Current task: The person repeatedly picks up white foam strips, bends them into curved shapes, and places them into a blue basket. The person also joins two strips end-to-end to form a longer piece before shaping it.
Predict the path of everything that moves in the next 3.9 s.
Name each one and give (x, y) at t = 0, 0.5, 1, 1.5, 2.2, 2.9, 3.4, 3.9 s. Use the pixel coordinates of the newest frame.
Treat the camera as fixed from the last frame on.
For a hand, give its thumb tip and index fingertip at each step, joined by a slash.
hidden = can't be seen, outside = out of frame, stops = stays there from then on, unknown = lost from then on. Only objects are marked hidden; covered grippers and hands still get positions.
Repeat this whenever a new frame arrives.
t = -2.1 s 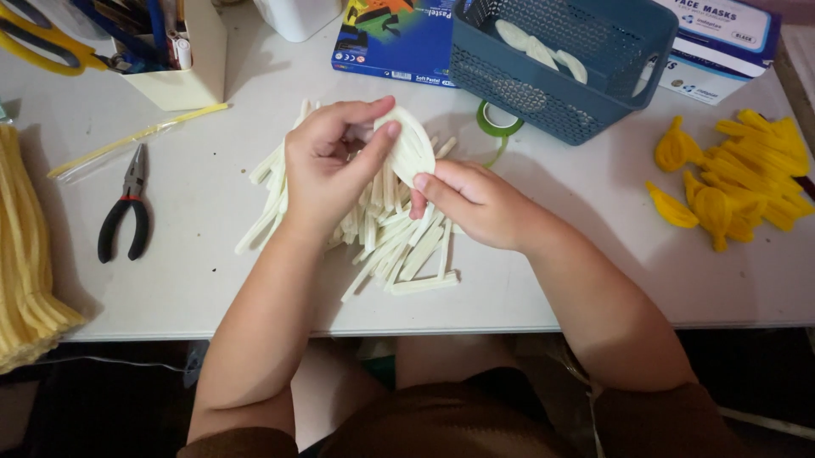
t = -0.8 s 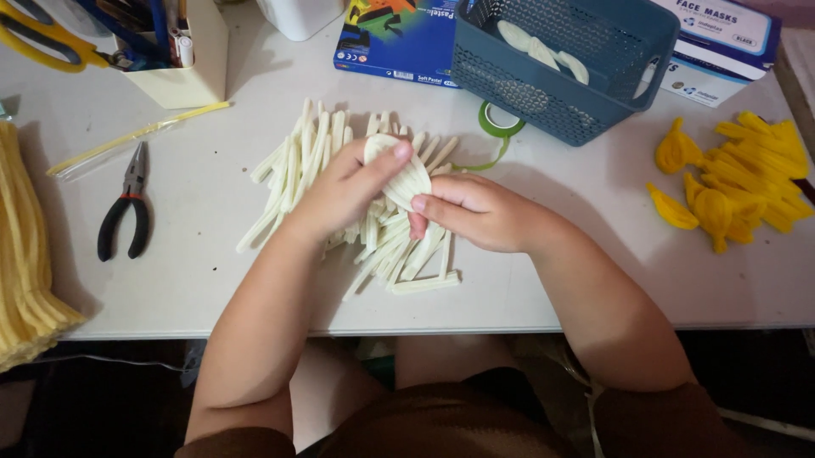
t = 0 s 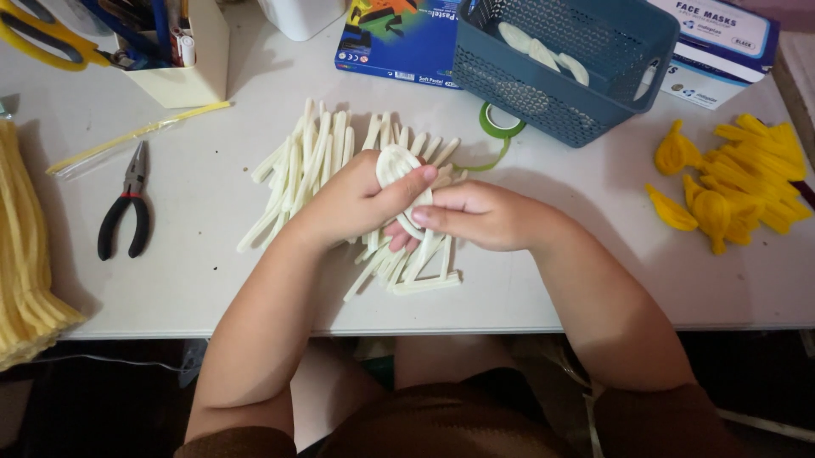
white pipe-cleaner petal: (404, 184) (405, 162) (408, 165) (409, 164) (399, 173) (400, 159) (399, 159) (398, 167)
left hand: (436, 180)/(412, 233) (405, 146)/(440, 153) (414, 143)/(435, 147) (429, 157)/(444, 160) (372, 117)/(378, 150) (426, 149)/(433, 146) (432, 161)/(436, 164) (439, 177)/(426, 205)
right hand: (410, 213)/(404, 245) (408, 205)/(407, 235) (407, 202)/(403, 234) (413, 195)/(401, 216) (405, 198)/(407, 238) (414, 192)/(413, 234) (415, 193)/(416, 237) (420, 195)/(419, 232)

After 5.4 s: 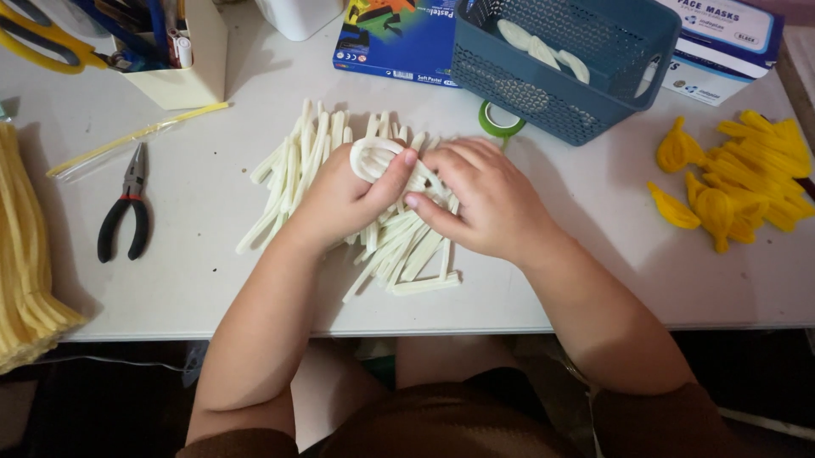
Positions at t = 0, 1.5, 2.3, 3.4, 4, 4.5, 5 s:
white pipe-cleaner petal: (388, 164) (378, 149) (389, 143) (385, 145) (389, 139) (385, 152) (394, 128)
left hand: (410, 158)/(393, 190) (397, 141)/(394, 171) (406, 132)/(410, 134) (346, 106)/(391, 110) (388, 144)/(391, 83) (395, 152)/(391, 118) (354, 122)/(374, 97)
right hand: (411, 203)/(421, 170) (420, 178)/(424, 170) (418, 175)/(426, 171) (421, 182)/(423, 180) (423, 177)/(422, 189) (420, 182)/(419, 196) (430, 162)/(437, 171)

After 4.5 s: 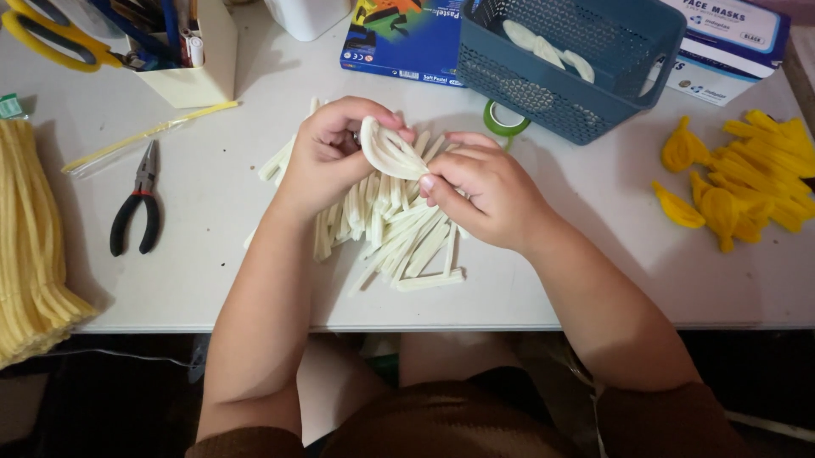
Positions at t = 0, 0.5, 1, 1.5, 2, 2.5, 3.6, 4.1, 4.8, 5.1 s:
white pipe-cleaner petal: (392, 151) (401, 128) (408, 121) (401, 138) (397, 141) (401, 138) (416, 112) (415, 113) (401, 247) (400, 289)
left hand: (401, 151)/(398, 118) (362, 122)/(382, 97) (400, 125)/(401, 153) (424, 149)/(409, 175) (411, 154)/(407, 160) (364, 107)/(385, 98) (408, 127)/(414, 127) (416, 142)/(411, 147) (388, 254)/(386, 242) (395, 297)/(390, 290)
right hand: (426, 181)/(425, 195) (437, 162)/(443, 171) (435, 158)/(446, 155) (431, 167)/(441, 162) (431, 175)/(442, 174) (431, 171)/(438, 171) (440, 151)/(450, 150) (439, 153)/(448, 149) (419, 264)/(423, 254) (418, 290)/(415, 277)

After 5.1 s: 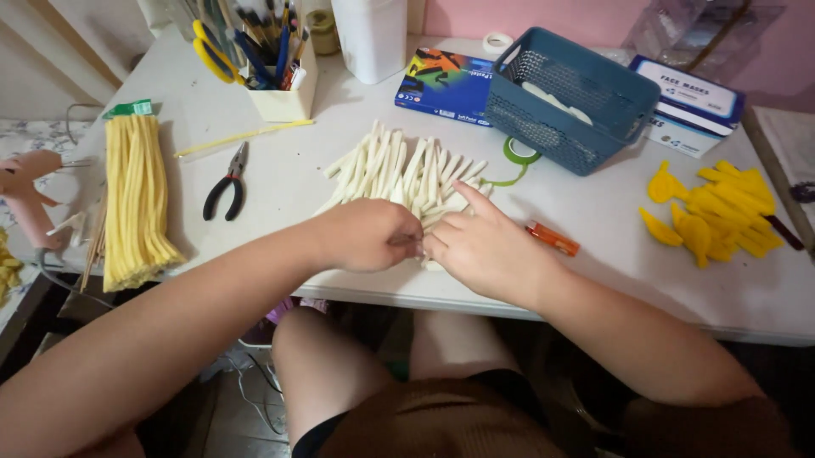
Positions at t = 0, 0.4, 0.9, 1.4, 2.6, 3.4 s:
white pipe-cleaner petal: (422, 248) (426, 264) (454, 278) (489, 329) (393, 324) (418, 318)
left hand: (417, 253)/(412, 251) (407, 271)/(392, 274) (418, 306)/(425, 315) (462, 355)/(450, 369) (424, 307)/(428, 321) (433, 352)/(436, 323)
right hand: (437, 249)/(434, 239) (445, 263)/(446, 250) (433, 329)/(427, 349) (465, 317)/(461, 313) (427, 309)/(430, 299) (444, 325)/(446, 321)

